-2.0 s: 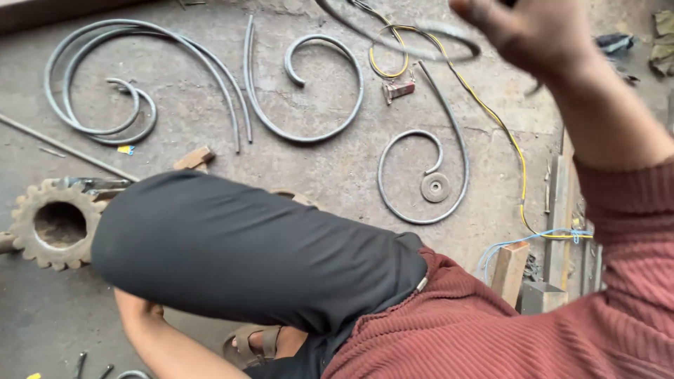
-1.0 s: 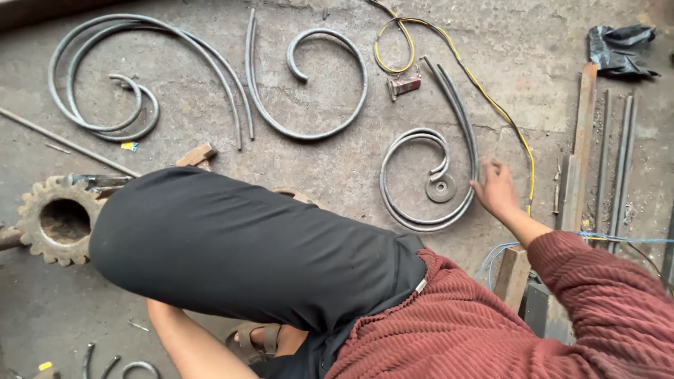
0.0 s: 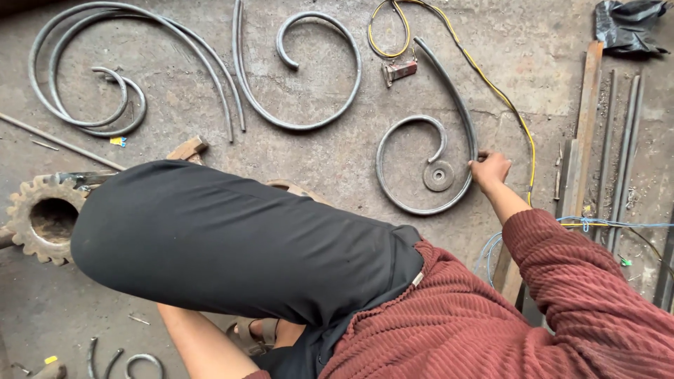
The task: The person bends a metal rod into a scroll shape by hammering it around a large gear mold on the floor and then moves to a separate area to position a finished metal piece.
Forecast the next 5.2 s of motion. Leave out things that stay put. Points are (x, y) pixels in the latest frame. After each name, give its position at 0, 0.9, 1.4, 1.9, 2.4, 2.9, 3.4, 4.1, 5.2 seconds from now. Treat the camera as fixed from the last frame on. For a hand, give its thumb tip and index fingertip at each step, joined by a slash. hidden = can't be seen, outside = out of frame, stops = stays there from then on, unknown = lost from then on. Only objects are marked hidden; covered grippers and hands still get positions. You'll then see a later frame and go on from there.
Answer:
curled steel rod scroll: (432, 149) (432, 151) (434, 152) (433, 155) (436, 150) (429, 152) (431, 152) (433, 156) (437, 134)
left hand: (149, 234)/(156, 228) (149, 241)/(156, 236) (152, 245)/(160, 240) (156, 244)/(163, 238) (157, 245)/(165, 240) (156, 247)/(163, 243) (158, 249)/(164, 244) (159, 253)/(166, 248) (157, 264)/(158, 257)
right hand: (471, 161)/(479, 153) (467, 171)/(475, 168) (470, 170)/(478, 174) (466, 175)/(480, 180) (471, 170)/(479, 181) (409, 218)/(417, 203) (404, 216)/(408, 209) (425, 222)/(423, 215) (371, 155)/(373, 135)

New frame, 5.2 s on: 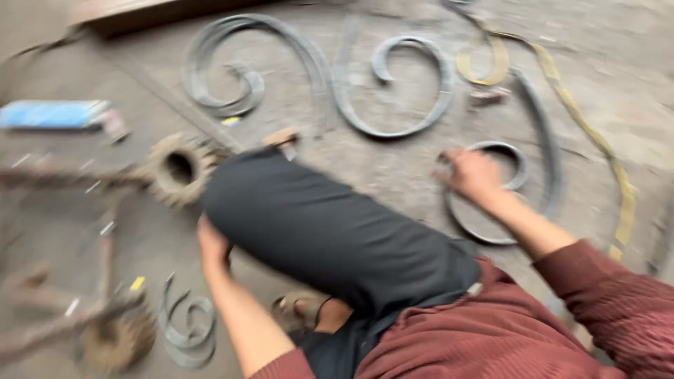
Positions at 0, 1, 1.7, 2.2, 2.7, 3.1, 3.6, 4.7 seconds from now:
left hand: (223, 205)/(224, 200) (162, 373)/(157, 370) outside outside outside unknown
right hand: (437, 176)/(445, 160) outside unknown

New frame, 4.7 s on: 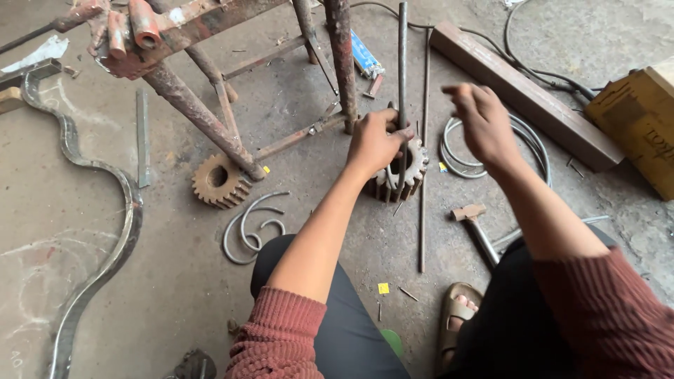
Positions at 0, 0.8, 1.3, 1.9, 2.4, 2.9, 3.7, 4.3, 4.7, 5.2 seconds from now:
curled steel rod scroll: (403, 105) (437, 142) (403, 204) (384, 186) (372, 187) (371, 187) (358, 187) (385, 177) (382, 178) (371, 188)
metal-handled hammer: (477, 233) (477, 233) (477, 233) (477, 233) (478, 227) (526, 84) (501, 164) (423, 235) (423, 228) (610, 152)
left hand: (412, 131)/(408, 125) (414, 171)/(425, 160) (372, 242)/(385, 236) (346, 216)/(361, 230) (349, 220)/(363, 235) (351, 220)/(369, 230) (349, 210)/(363, 213) (369, 167)/(381, 174) (337, 211)/(352, 226) (343, 224)/(358, 234)
right hand: (460, 88)/(445, 91) (505, 145)/(512, 144) (426, 264)/(416, 257) (424, 239)/(436, 229) (476, 249)/(493, 250) (481, 153)/(480, 157) (477, 204)/(476, 218) (420, 245)/(423, 256) (418, 234)/(419, 250) (544, 196)/(542, 167)

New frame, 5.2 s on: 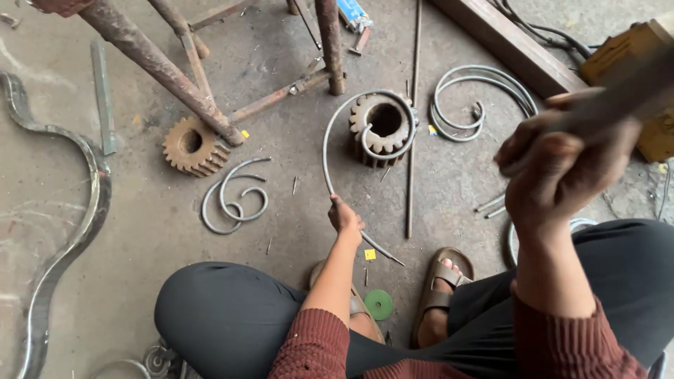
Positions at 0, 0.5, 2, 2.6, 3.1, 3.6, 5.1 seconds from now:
curled steel rod scroll: (364, 147) (363, 135) (399, 128) (413, 125) (409, 125) (398, 131) (365, 138)
metal-handled hammer: (621, 95) (400, 105) (452, 200) (395, 227) (396, 221) (395, 217) (402, 52)
left hand: (331, 195)/(347, 205) (336, 191)/(352, 200) (384, 141)/(394, 149) (393, 137)/(405, 141) (378, 135)/(392, 145) (364, 141)/(377, 149) (331, 184)/(340, 191)
right hand: (555, 140)/(551, 113) (410, 151)/(421, 161) (433, 207)/(440, 214) (381, 241)/(384, 248) (381, 241)/(384, 251) (381, 242)/(384, 250) (428, 127)/(429, 142)

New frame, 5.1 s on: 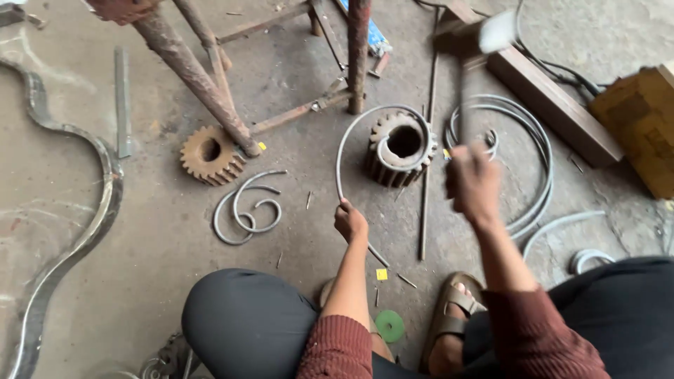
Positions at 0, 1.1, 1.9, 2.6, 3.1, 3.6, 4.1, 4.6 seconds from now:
curled steel rod scroll: (379, 158) (387, 158) (379, 147) (379, 148) (379, 149) (384, 150) (421, 143) (428, 142)
metal-handled hammer: (470, 84) (587, 179) (414, 171) (433, 167) (624, 199) (430, 211) (422, 215) (423, 213)
left hand: (343, 201)/(350, 208) (352, 197)/(359, 207) (348, 196)/(354, 204) (347, 198)/(352, 206) (345, 204)/(351, 213) (363, 183)/(370, 189) (419, 157)/(425, 160) (396, 151)/(421, 165)
right hand: (455, 153)/(453, 166) (494, 152)/(500, 140) (441, 187)/(451, 190) (435, 188)/(447, 192) (542, 174)/(526, 149) (422, 230)/(423, 243) stops

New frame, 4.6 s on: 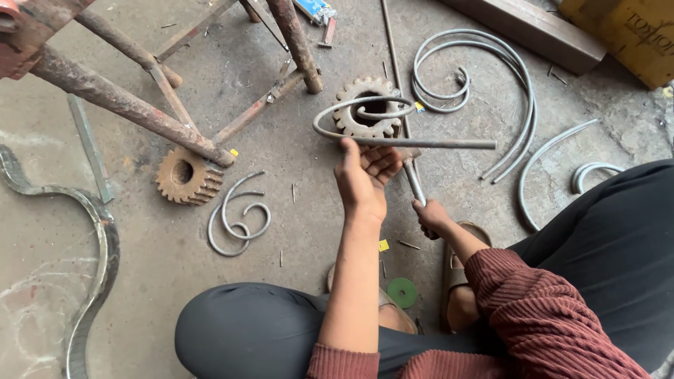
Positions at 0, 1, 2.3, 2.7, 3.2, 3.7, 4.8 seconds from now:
curled steel rod scroll: (377, 121) (375, 130) (348, 151) (347, 148) (350, 151) (345, 148) (354, 148)
metal-handled hammer: (414, 181) (411, 181) (558, 7) (411, 106) outside (456, 16) (523, 10)
left hand: (346, 139)/(377, 146) (317, 152)/(376, 151) (317, 200)/(337, 210) (318, 202)/(336, 208) (321, 203)/(335, 209) (320, 204)/(334, 210) (325, 201)/(339, 208)
right hand: (413, 200)/(422, 215) (412, 203)/(420, 213) (510, 49)/(515, 56) (423, 141)/(431, 130) outside (453, 82)/(454, 104) (434, 52)/(429, 44)

